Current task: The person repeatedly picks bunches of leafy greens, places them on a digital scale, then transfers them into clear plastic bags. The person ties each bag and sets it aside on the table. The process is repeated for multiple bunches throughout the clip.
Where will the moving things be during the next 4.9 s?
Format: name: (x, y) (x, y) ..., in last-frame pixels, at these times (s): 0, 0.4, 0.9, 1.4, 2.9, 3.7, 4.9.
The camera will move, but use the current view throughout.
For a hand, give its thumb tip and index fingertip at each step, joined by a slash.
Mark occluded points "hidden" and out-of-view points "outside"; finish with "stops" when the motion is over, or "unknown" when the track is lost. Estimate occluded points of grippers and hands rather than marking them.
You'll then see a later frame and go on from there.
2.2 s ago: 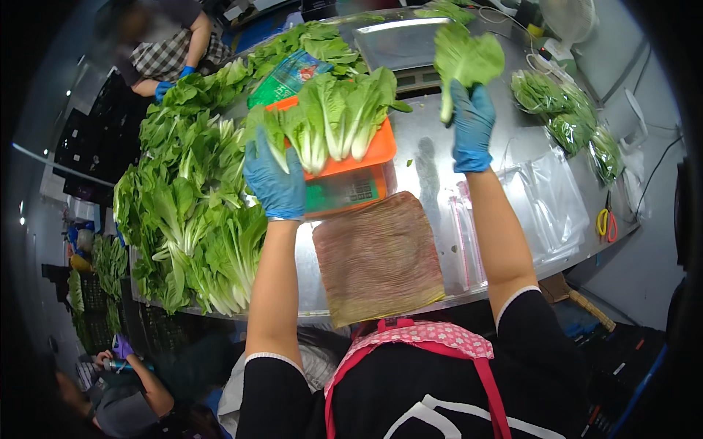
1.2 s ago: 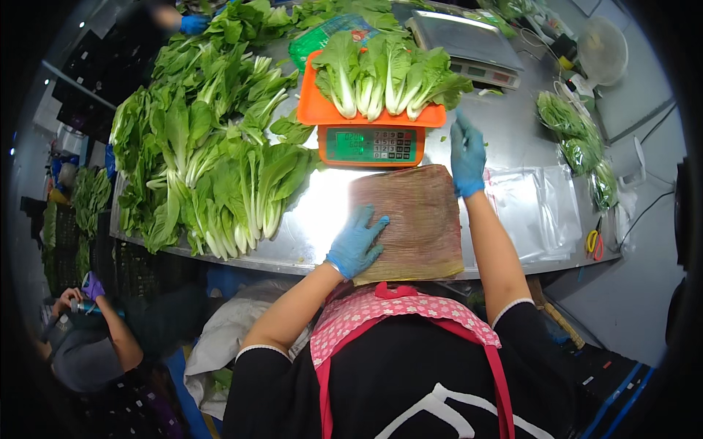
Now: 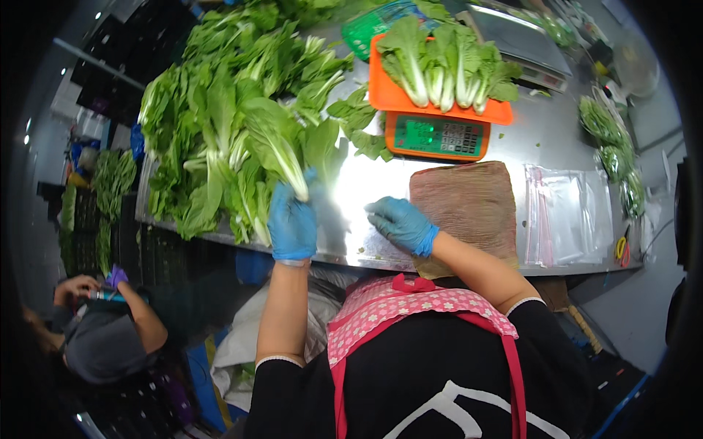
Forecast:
bok choy head: (277, 143) (404, 26) (405, 56) (405, 56) hidden hidden hidden
bok choy head: hidden hidden (328, 154) (323, 149) (446, 52) stops
slender bok choy head: hidden hidden hidden hidden hidden (322, 167) (338, 184)
bok choy head: hidden hidden hidden hidden hidden (286, 181) (271, 185)
left hand: (285, 182)/(297, 167) (424, 73)/(392, 51) (336, 191)/(320, 200) (338, 185)/(337, 190) (369, 56)/(372, 71) (328, 212)/(323, 220) (298, 218)/(296, 222)
right hand: (372, 219)/(364, 208) (402, 233)/(396, 225) (422, 231)/(422, 213) (414, 233)/(413, 221) (509, 71)/(509, 92) (492, 75)/(496, 89) (491, 88)/(489, 91)

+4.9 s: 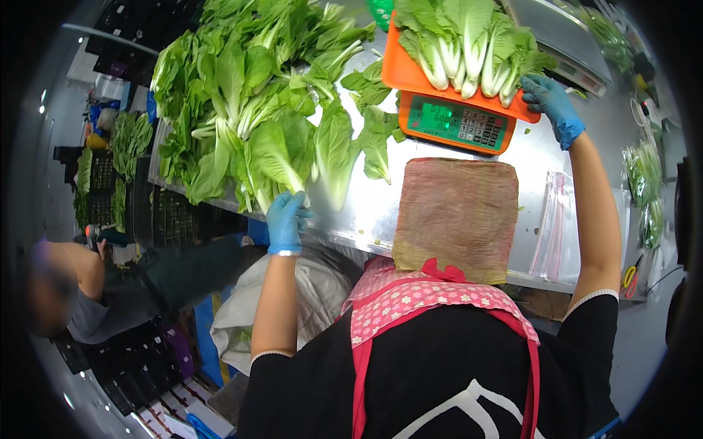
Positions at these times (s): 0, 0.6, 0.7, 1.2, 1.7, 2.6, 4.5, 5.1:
bunch of bok choy: (470, 46) (476, 42) (470, 42) outside (467, 14) (464, 222) (471, 220) (478, 248)
brown woven wrapping sheet: (456, 218) (456, 218) (456, 218) (456, 218) (456, 218) (458, 219) (440, 231) (454, 235)
bok choy head: (277, 157) (430, 35) (425, 36) hidden hidden hidden hidden hidden
left hand: (300, 193)/(298, 198) (429, 45)/(405, 56) (420, 38)/(403, 56) (449, 62)/(449, 37) (463, 58)/(459, 46) (471, 284)/(467, 255) (470, 229)/(485, 179) (458, 253)/(477, 213)
right hand: (521, 78)/(519, 80) (507, 62)/(511, 84) (498, 56)/(504, 78) (470, 60)/(472, 21) (481, 74)/(477, 48) (489, 241)/(483, 190) (473, 228)/(476, 212) (572, 224)/(572, 221)

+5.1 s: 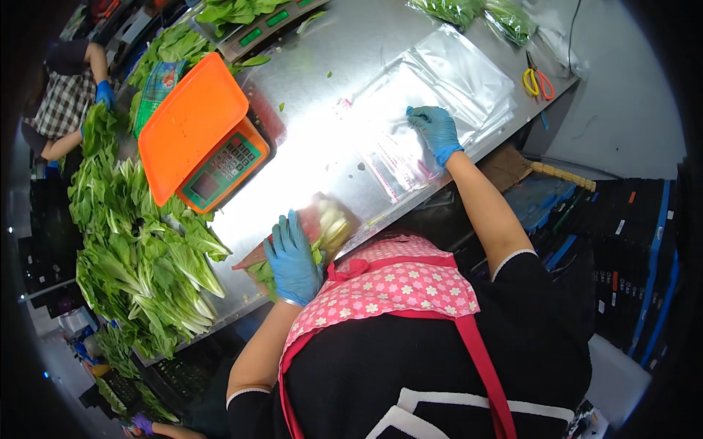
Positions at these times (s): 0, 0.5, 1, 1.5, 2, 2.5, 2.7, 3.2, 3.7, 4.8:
bunch of bok choy: (313, 239) (269, 215) (280, 224) (306, 191) (302, 196) (296, 189) (307, 179) (295, 171) (250, 231) (292, 193)
brown woven wrapping sheet: (302, 241) (270, 241) (292, 234) (311, 202) (307, 219) (305, 201) (317, 186) (304, 179) (229, 227) (252, 170)
clear plastic bag: (412, 115) (389, 130) (336, 143) (307, 147) (319, 157) (295, 175) (308, 169) (288, 203) (255, 188) (285, 183)
left hand: (318, 250)/(290, 214) (278, 241)/(242, 195) (327, 209)/(313, 184) (307, 175)/(301, 156) (317, 189)/(300, 161) (304, 176)/(282, 144) (317, 173)/(305, 138) (320, 153)/(308, 124) (228, 201)/(244, 169) (144, 129)/(149, 113)
right hand: (409, 116)/(410, 113) (358, 143)/(356, 138) (303, 192)/(298, 183) (306, 199)/(318, 170) (294, 202)/(291, 172) (309, 246)/(298, 227) (300, 233)/(284, 209) (267, 307)/(236, 305) (203, 53)/(184, 46) (299, 164)/(295, 143)

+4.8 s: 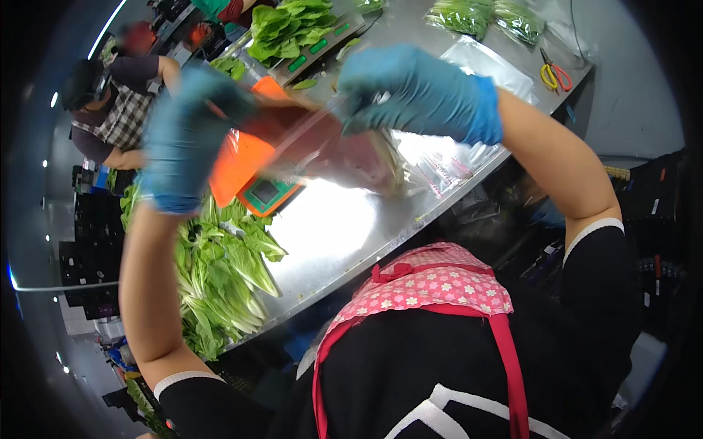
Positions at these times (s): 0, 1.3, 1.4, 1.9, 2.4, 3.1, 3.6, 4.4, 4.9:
bunch of bok choy: (351, 156) (361, 163) (348, 129) (368, 153) (362, 161) (363, 168) (360, 171) (370, 157) (377, 181)
brown woven wrapping sheet: (319, 145) (297, 254) stops
clear plastic bag: (346, 148) (343, 137) (338, 110) (376, 174) (375, 185) (372, 186) (369, 189) (378, 187) (378, 186)
left hand: (232, 111)/(240, 96) (241, 116)/(252, 110) (218, 79)/(226, 67) (355, 255)/(354, 246) (356, 232)/(360, 239) (357, 246)/(361, 248) (362, 252)/(361, 248) (349, 231)/(364, 203) (340, 213)/(350, 220)
right hand: (357, 133)/(353, 117) (370, 47)/(357, 41) outside (449, 223)/(448, 214) (359, 148)/(355, 127) (362, 264)/(343, 242) (356, 263)/(332, 245) (435, 214)/(405, 213) (427, 171)/(420, 190)

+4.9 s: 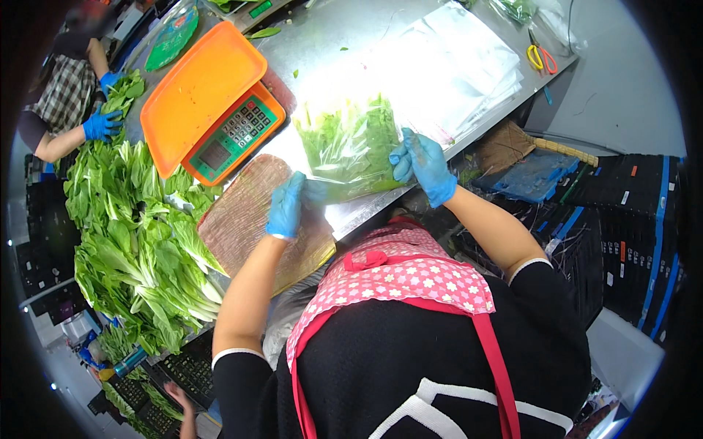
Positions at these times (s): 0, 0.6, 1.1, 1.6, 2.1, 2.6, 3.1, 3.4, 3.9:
bunch of bok choy: (347, 143) (348, 152) (351, 141) (324, 192) (347, 190) (351, 171) (342, 125) (355, 167) (366, 177)
clear plastic bag: (347, 148) (348, 152) (351, 141) (324, 192) (347, 190) (351, 171) (342, 125) (355, 167) (366, 177)
left hand: (303, 179)/(314, 186) (304, 176)/(309, 179) (341, 158)/(317, 126) (256, 157)/(292, 139) (287, 172)/(298, 166) (288, 163)/(296, 146) (265, 167)/(262, 135) (240, 167)/(262, 151) (332, 197)/(319, 181)
right hand: (406, 134)/(396, 154) (335, 144)/(319, 112) (368, 89)/(379, 85) (301, 156)/(291, 134) (394, 140)/(400, 146) (423, 133)/(395, 128) (417, 126)/(416, 98) (393, 226)/(382, 224) (353, 137)/(333, 141)

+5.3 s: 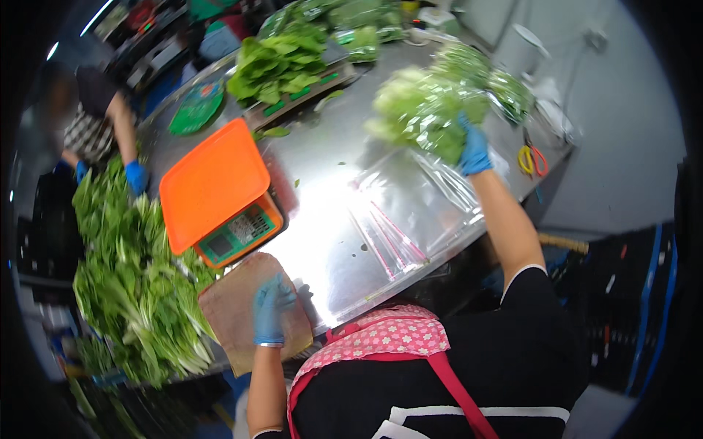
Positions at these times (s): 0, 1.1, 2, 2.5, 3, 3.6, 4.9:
brown woven wrapping sheet: (255, 311) (304, 274) (318, 264) stops
slender bok choy head: hidden (197, 308) (197, 297) (197, 291) (195, 296) (196, 307) (205, 297)
handful of bok choy: hidden (177, 340) (179, 291) (175, 308) (182, 330) (186, 315) (200, 291)
bok choy head: hidden hidden hidden hidden (167, 341) (186, 330) (185, 309)
left hand: (276, 282)/(282, 277) (198, 358)/(188, 355) (194, 312)/(190, 314) (203, 325)/(199, 328) (202, 361)/(192, 357) (205, 342)/(204, 337) (210, 323)/(200, 318)
right hand: (463, 112)/(456, 109) (254, 294)/(241, 267) (203, 317)/(209, 310) (224, 319)/(224, 299) (222, 329)/(219, 298) (209, 340)/(212, 332) (209, 342)/(204, 334)

